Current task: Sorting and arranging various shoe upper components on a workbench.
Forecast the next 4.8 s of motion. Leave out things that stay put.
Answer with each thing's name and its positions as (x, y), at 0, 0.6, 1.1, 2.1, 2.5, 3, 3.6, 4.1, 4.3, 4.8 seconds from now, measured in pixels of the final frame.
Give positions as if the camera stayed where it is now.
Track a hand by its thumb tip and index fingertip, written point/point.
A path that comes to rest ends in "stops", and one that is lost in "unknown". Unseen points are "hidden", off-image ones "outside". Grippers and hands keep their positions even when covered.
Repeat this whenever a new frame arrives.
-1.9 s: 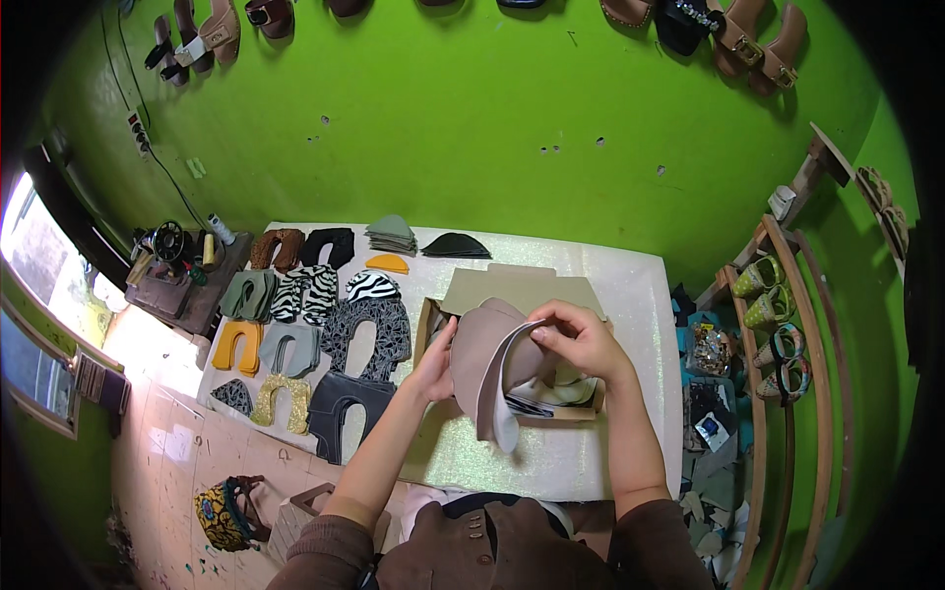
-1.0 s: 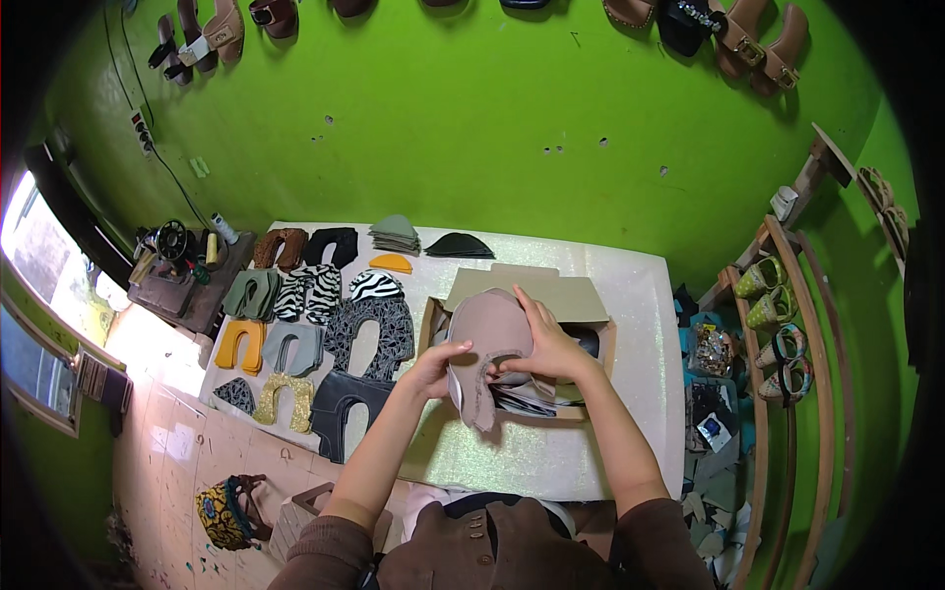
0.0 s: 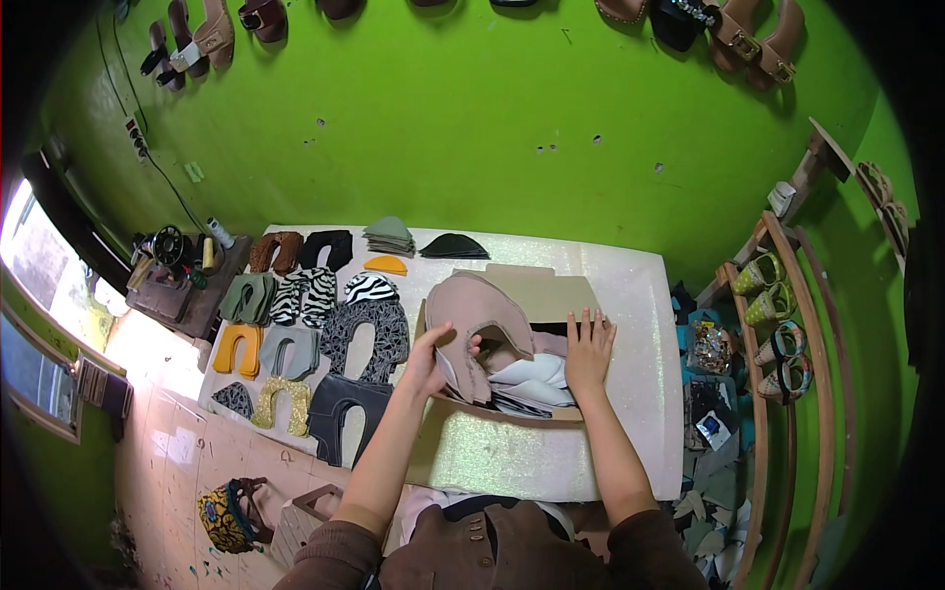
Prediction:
open cardboard shoebox: (520, 351) (547, 351) (566, 349) (576, 348) stops
stack of pinkish-beige shoe uppers: (472, 314) (494, 327) (465, 322) (437, 293) (446, 293) (453, 291) (443, 279) stops
left hand: (447, 323)/(465, 324) (462, 336)/(483, 339) (434, 332)/(454, 333) (412, 300)/(426, 305) (427, 300)/(434, 293) (435, 300)/(440, 290) (443, 315)/(444, 288) (485, 334)/(491, 311) (511, 350)/(517, 334) (544, 368)/(547, 360)
right hand: (575, 342)/(574, 314) (615, 350)/(608, 316) (635, 339)/(626, 309) (456, 302)/(461, 293) (475, 304)/(476, 292) (476, 305)/(477, 294) (466, 299)/(465, 284) (503, 320)/(497, 301) (530, 348)/(529, 332) (570, 380)/(577, 381)

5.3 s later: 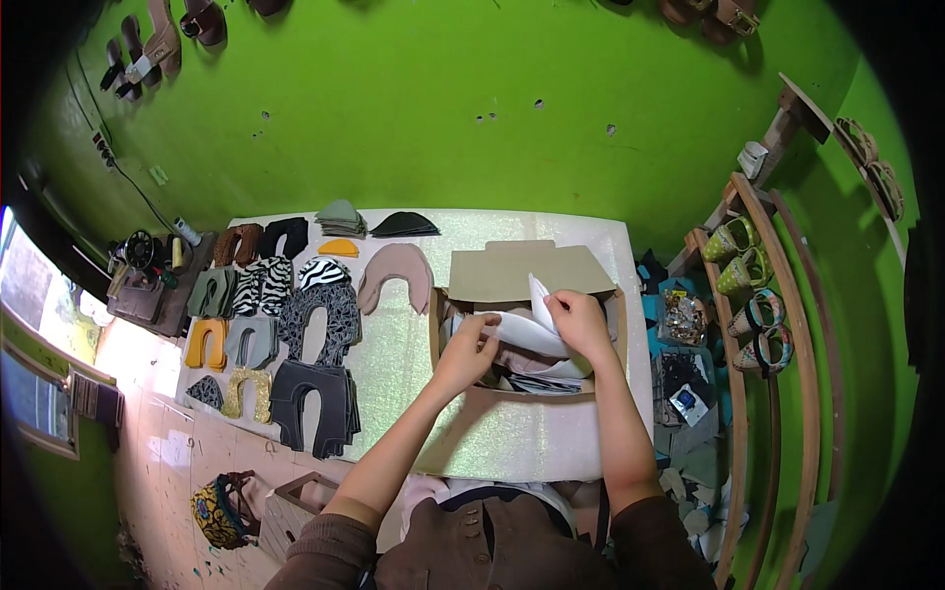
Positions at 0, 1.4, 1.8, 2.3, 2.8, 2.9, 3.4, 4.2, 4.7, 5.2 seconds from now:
stack of pinkish-beige shoe uppers: (532, 330) (500, 307) (487, 297) (474, 288) (445, 293) (439, 289) (404, 297) (401, 265) stops
left hand: (495, 338)/(496, 319) (462, 302)/(480, 305) (442, 295)/(468, 298) (429, 291)/(461, 292) (385, 291)/(439, 289) (375, 290)/(429, 288) (372, 314)/(390, 316) (374, 276)/(387, 278) (376, 277)/(381, 269) (393, 301)/(387, 276)
right hand: (548, 299)/(550, 303) (527, 331)/(522, 308) (519, 347)/(515, 336) (535, 312)/(526, 312) (493, 304)/(481, 289) (484, 299)/(472, 286) (444, 305)/(434, 296) (423, 275)/(425, 265) (436, 276)/(438, 261) unknown

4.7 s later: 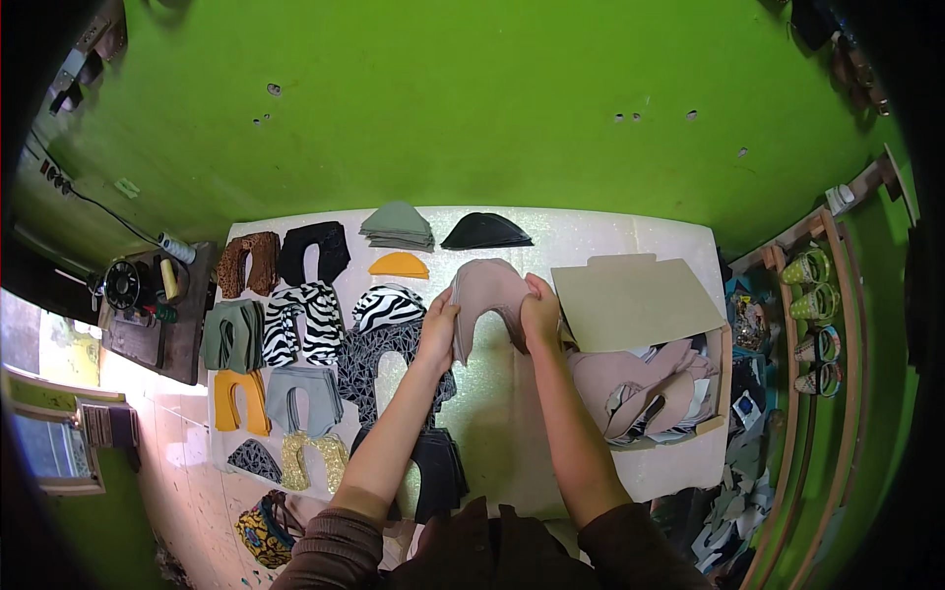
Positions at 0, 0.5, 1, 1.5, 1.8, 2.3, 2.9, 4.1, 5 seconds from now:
stack of pinkish-beige shoe uppers: (610, 379) (610, 379) (610, 379) (610, 379) (594, 372) (609, 374) (630, 380) (645, 372) (648, 372)
left hand: (455, 303)/(455, 288) (475, 328)/(463, 296) (492, 359)/(485, 339) (579, 395)/(577, 379) (598, 396)/(596, 385) (586, 393)/(590, 374) (597, 397)/(584, 363) (608, 383)/(592, 369) (612, 389)/(607, 371)

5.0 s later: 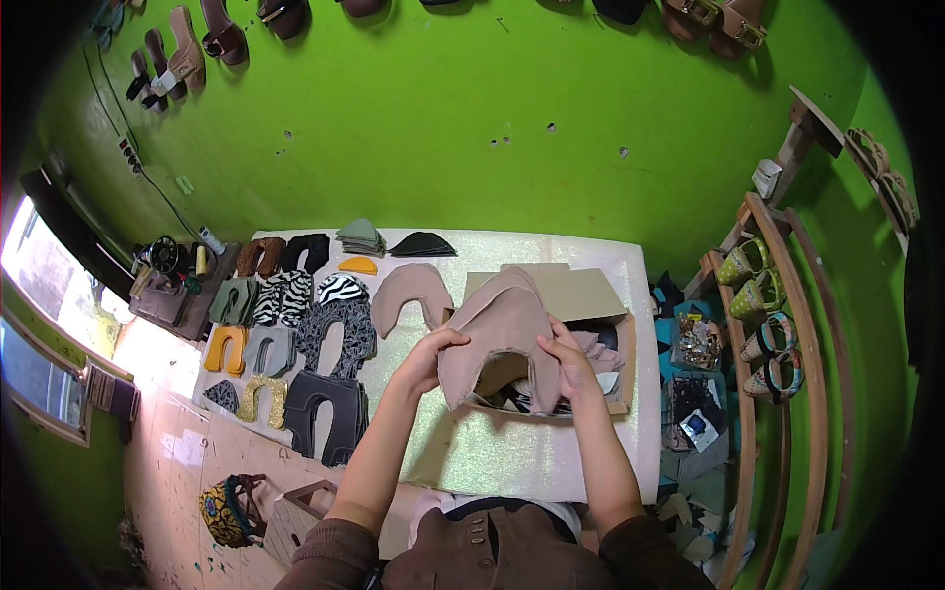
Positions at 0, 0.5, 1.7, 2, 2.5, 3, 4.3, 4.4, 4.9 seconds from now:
stack of pinkish-beige shoe uppers: (499, 324) (498, 346) (406, 303) (405, 296) (415, 292) (417, 292) (408, 289) stops
left hand: (462, 334)/(470, 328) (463, 346)/(494, 348) (376, 321)/(389, 310) (382, 308)/(394, 300) (394, 295)/(403, 285) (400, 314)/(402, 292) (402, 330)/(406, 307) (414, 333)/(419, 311) (502, 361)/(507, 346)
right hand: (541, 336)/(532, 318) (533, 342)/(525, 329) (432, 327)/(437, 305) (421, 319)/(430, 298) (437, 316)/(444, 286) (439, 315)/(452, 296) (415, 333)/(409, 317) (425, 339)/(420, 326) (547, 360)/(560, 338)

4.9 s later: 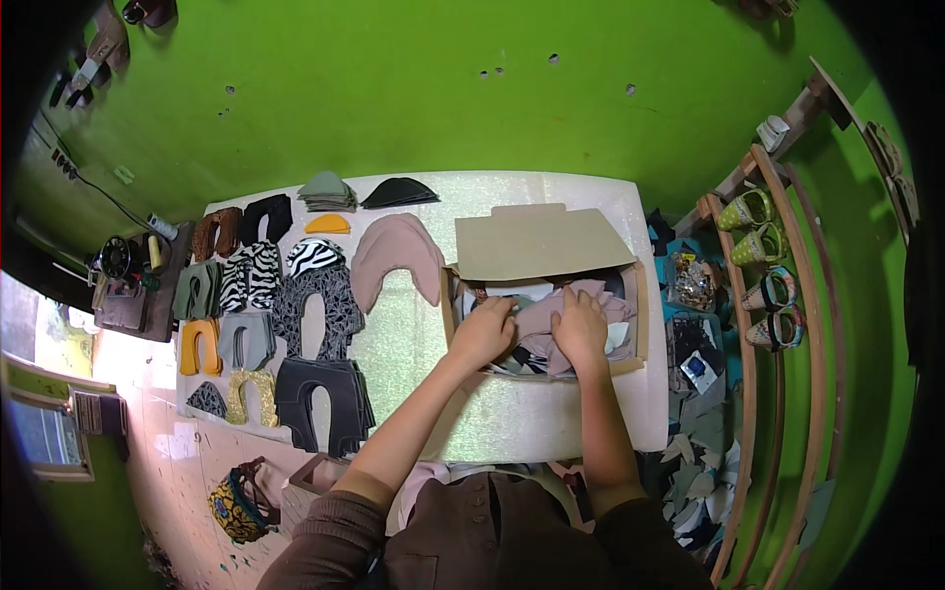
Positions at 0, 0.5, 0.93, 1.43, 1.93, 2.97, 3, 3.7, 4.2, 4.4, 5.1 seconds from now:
stack of pinkish-beige shoe uppers: (546, 319) (549, 322) (540, 295) (491, 283) (484, 280) (486, 276) (485, 275) (527, 291) (524, 312) (533, 303) (446, 300)
left hand: (511, 320)/(513, 302) (529, 328)/(517, 301) (515, 280)/(521, 285) (441, 273)/(458, 269) (452, 265)/(467, 260) (462, 269)/(477, 259) (462, 269)/(477, 258) (502, 301)/(512, 281) (467, 289)/(502, 282) (480, 300)/(520, 300) (397, 320)/(429, 312)
right hand: (556, 313)/(568, 288) (565, 320)/(565, 305) (560, 304)/(551, 289) (545, 297)/(536, 292) (537, 337)/(544, 323) (614, 269)/(602, 271) (614, 268)/(602, 268) (550, 302)/(532, 277) (560, 306)/(549, 281) (564, 295)/(553, 280) (488, 320)/(481, 285)

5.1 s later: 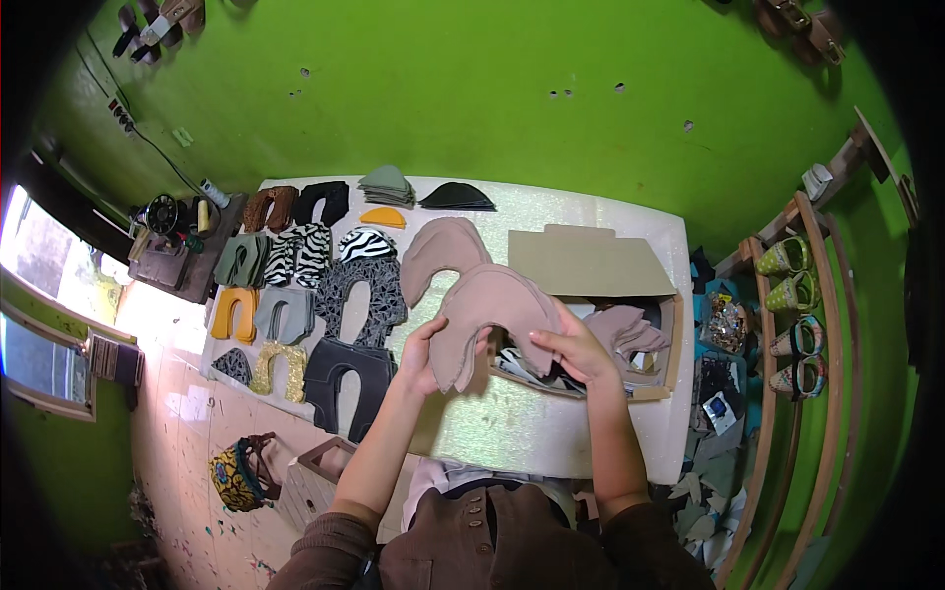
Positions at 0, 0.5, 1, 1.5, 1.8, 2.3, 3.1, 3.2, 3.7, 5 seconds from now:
stack of pinkish-beige shoe uppers: (495, 305) (438, 277) (447, 247) stops
stack of pinkish-beige shoe uppers: (626, 333) (626, 333) (626, 333) (626, 333) (626, 333) (610, 334) (603, 349) (603, 346) (591, 303) (570, 329)
left hand: (443, 318)/(475, 315) (404, 282)/(424, 281) (424, 247)/(427, 230) (450, 291)/(454, 264) (502, 312)/(511, 287) (535, 315)/(540, 302) (579, 345)/(580, 332) (582, 346)/(581, 332) (578, 336)/(578, 304) (541, 305)/(546, 314)
right hand: (532, 330)/(529, 297) (465, 309)/(467, 287) (472, 268)/(489, 250) (463, 315)/(462, 290) (520, 329)/(513, 312) (561, 364)/(579, 343) (604, 323)/(599, 329) (608, 320)/(603, 326) (597, 308)/(591, 307) (606, 347)/(606, 332)

